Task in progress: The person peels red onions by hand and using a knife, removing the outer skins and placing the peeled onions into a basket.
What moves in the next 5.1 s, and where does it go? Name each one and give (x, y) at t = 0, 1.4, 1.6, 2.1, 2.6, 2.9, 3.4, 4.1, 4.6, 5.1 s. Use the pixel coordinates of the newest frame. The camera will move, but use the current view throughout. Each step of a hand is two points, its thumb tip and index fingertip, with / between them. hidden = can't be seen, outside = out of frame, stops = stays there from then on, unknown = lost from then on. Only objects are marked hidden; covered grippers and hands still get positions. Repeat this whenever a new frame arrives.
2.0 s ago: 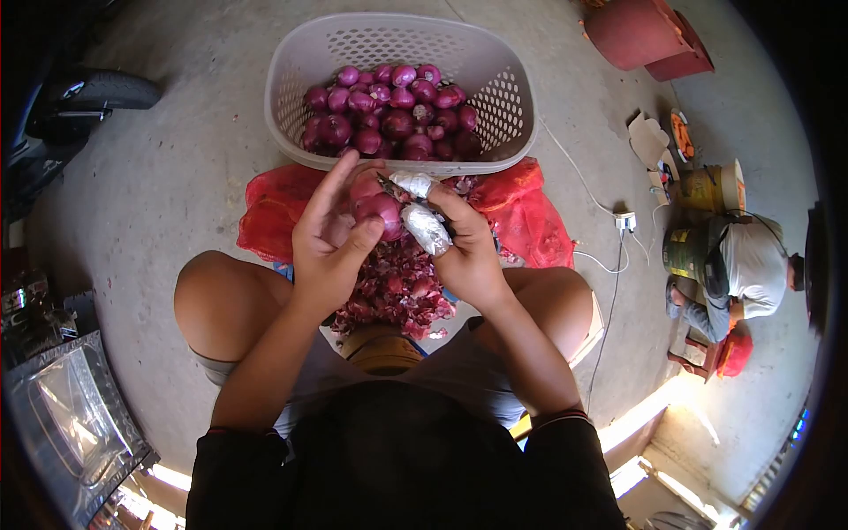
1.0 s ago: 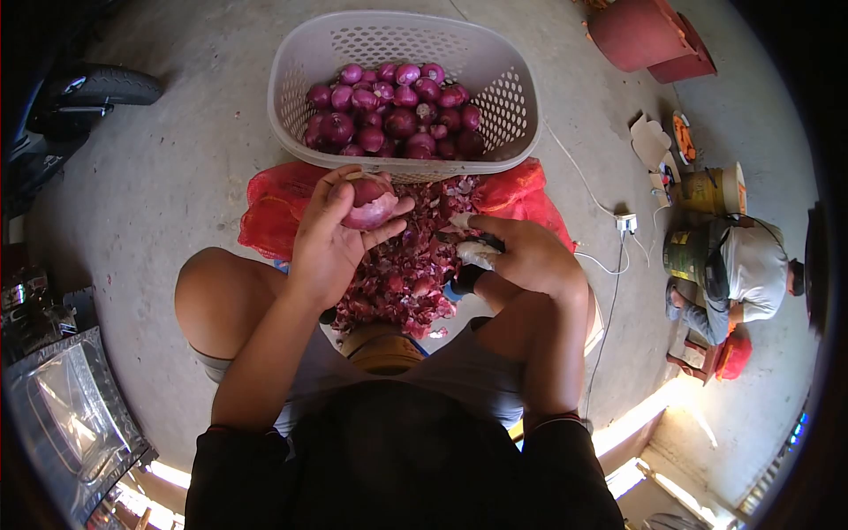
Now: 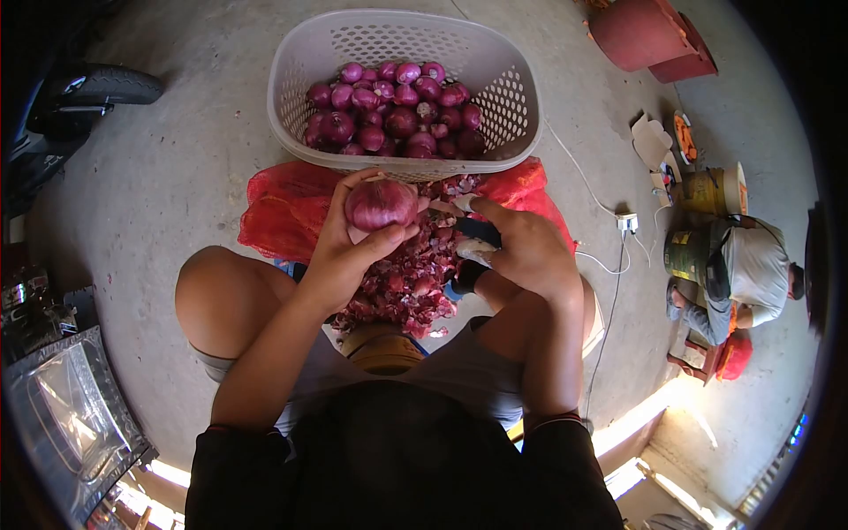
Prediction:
red onion: (380, 205) (372, 184) (372, 186) (361, 180) (356, 173) (363, 185) stops
small blue-handled knife: (466, 225) (430, 200) (426, 201) (416, 206) (412, 221) (407, 220) (409, 218) (409, 217) (415, 205) (436, 200)
left hand: (398, 227)/(385, 170) (395, 212)/(371, 151) (398, 216)/(375, 156) (380, 200)/(347, 149) (327, 169)/(347, 163) (323, 171)/(371, 164) (321, 174)/(382, 171) (324, 174)/(373, 165) (320, 174)/(372, 166) (331, 180)/(358, 166)
right hand: (466, 250)/(475, 209) (471, 248)/(446, 195) (468, 252)/(442, 195) (450, 255)/(430, 198) (435, 257)/(417, 204) (426, 255)/(415, 200) (418, 248)/(408, 205) (426, 250)/(411, 199) (417, 235)/(411, 196) (430, 226)/(446, 149)

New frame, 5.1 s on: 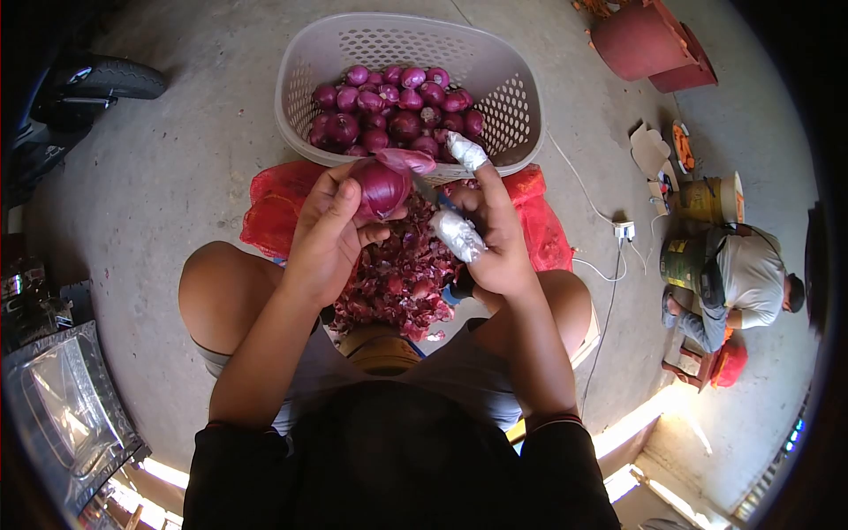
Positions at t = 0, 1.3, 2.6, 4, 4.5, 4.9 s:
small blue-handled knife: (444, 201) (436, 210) stops
left hand: (344, 178)/(369, 166) (383, 221)/(381, 151) (349, 191)/(370, 161) (369, 204)/(365, 156) stops
right hand: (437, 227)/(455, 152) (432, 233)/(430, 178) (423, 240)/(422, 193) (446, 247)/(439, 195) (443, 247)/(437, 200) (441, 243)/(436, 203)

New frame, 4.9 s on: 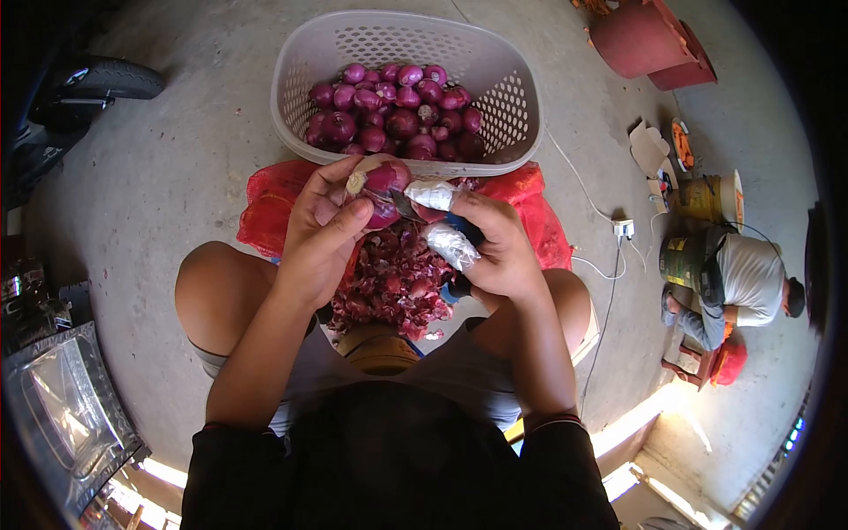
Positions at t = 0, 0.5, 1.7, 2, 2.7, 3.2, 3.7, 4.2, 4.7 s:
red onion: (379, 192) (381, 193) (382, 199) (371, 193) (376, 197) (376, 199) (386, 209) (379, 200) (375, 200)
small blue-handled knife: (432, 216) (439, 211) (435, 204) (457, 184) (430, 217) (440, 214) (451, 182) (434, 204) (465, 168)
left hand: (360, 199)/(362, 154) (361, 203)/(364, 154) (392, 227)/(372, 157) (364, 209)/(353, 152) (349, 195)/(372, 160) (353, 196)/(367, 158) (372, 217)/(384, 163) (364, 208)/(376, 163) (332, 185)/(379, 165)
right hand: (438, 242)/(432, 203) (441, 241)/(442, 186) (444, 236)/(436, 191) (451, 214)/(458, 159) (428, 247)/(426, 200) (432, 240)/(442, 169) (449, 209)/(452, 160) (438, 234)/(438, 186) (459, 202)/(471, 151)

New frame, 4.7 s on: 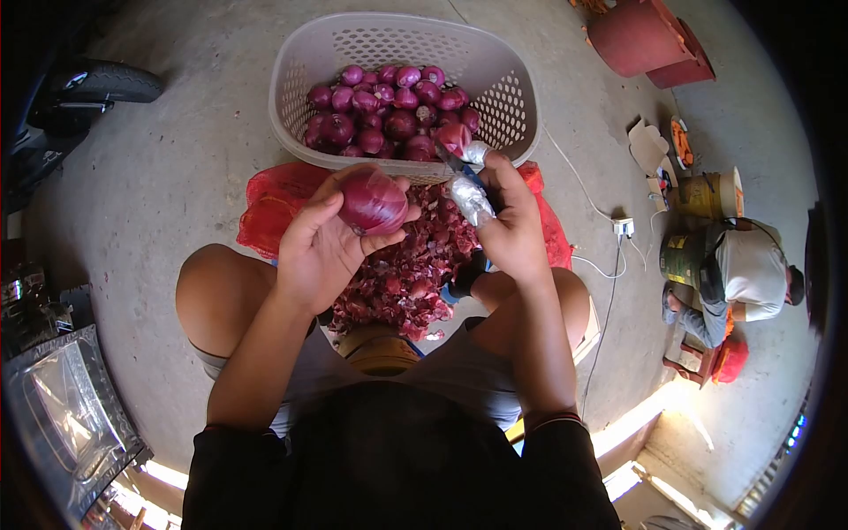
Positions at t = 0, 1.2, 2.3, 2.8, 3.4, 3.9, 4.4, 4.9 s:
red onion: (372, 201) (366, 193) (355, 190) (367, 198) (371, 206) (373, 208) (362, 188) (371, 194)
small blue-handled knife: (462, 168) (439, 206) (434, 212) (428, 218) (425, 228) (426, 234) (420, 231) (409, 228)
left hand: (330, 188)/(377, 167) (336, 199)/(361, 148) (358, 207)/(342, 143) (379, 224)/(361, 145) (380, 243)/(372, 151) (380, 245)/(375, 153) (334, 194)/(355, 150) (315, 183)/(399, 166)
right hand: (456, 202)/(468, 152) (440, 236)/(442, 167) (440, 245)/(442, 188) (438, 253)/(434, 192) (439, 258)/(421, 203) (437, 259)/(419, 213) (428, 263)/(425, 202) (417, 251)/(409, 217)

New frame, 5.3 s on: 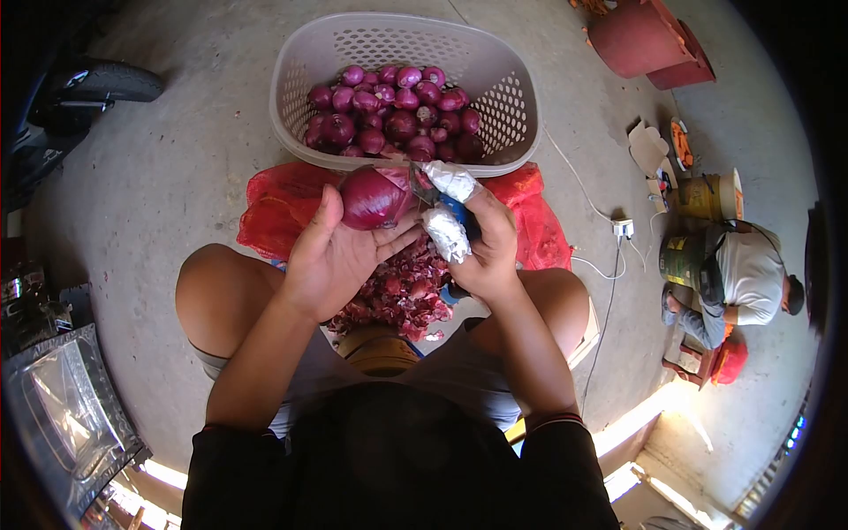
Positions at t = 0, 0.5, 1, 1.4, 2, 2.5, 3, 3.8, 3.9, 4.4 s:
red onion: (375, 196) (374, 197) (375, 193) (378, 192) (377, 192) (359, 190) (355, 186) (354, 185) (354, 185) (345, 185)
small blue-handled knife: (441, 197) (446, 193) (440, 206) (464, 173) (424, 199) (445, 185) (405, 219) (408, 211) stops
left hand: (315, 179)/(397, 164) (326, 184)/(371, 159) (337, 187)/(369, 154) (345, 195)/(364, 145) (384, 227)/(358, 147) (360, 225)/(338, 143) (361, 218)/(331, 148) (354, 209)/(331, 151) (354, 207)/(329, 153) (337, 203)/(324, 149)
right hand: (424, 223)/(437, 173) (433, 220)/(445, 171) (433, 237)/(443, 188) (460, 202)/(473, 151) (417, 227)/(424, 173) (434, 207)/(441, 164) (399, 246)/(406, 193) (400, 239)/(407, 199) (402, 238)/(406, 204) (398, 242)/(414, 180)

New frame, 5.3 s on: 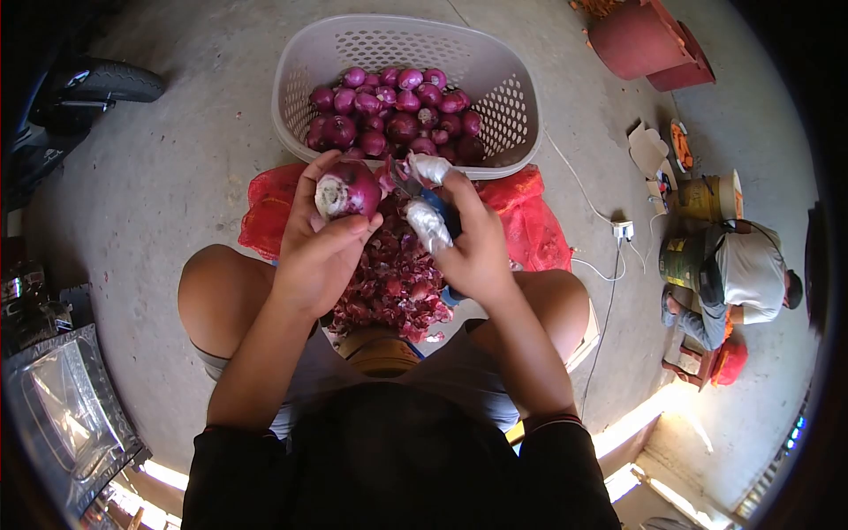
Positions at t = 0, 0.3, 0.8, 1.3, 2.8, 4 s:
red onion: (348, 192) (357, 184) (372, 186) (370, 187) (370, 197) (381, 199)
small blue-handled knife: (423, 193) (443, 206) (420, 219) (462, 190) (450, 243) (464, 203)
left hand: (355, 219)/(337, 153) (353, 208)/(343, 151) (320, 191)/(375, 163) (322, 193)/(370, 166) (390, 237)/(356, 157) (382, 225)/(362, 202)
right hand: (420, 224)/(433, 168) (439, 232)/(451, 167) (406, 248)/(420, 182) (436, 220)/(461, 159) (450, 266)/(437, 220) (458, 236)/(460, 182)

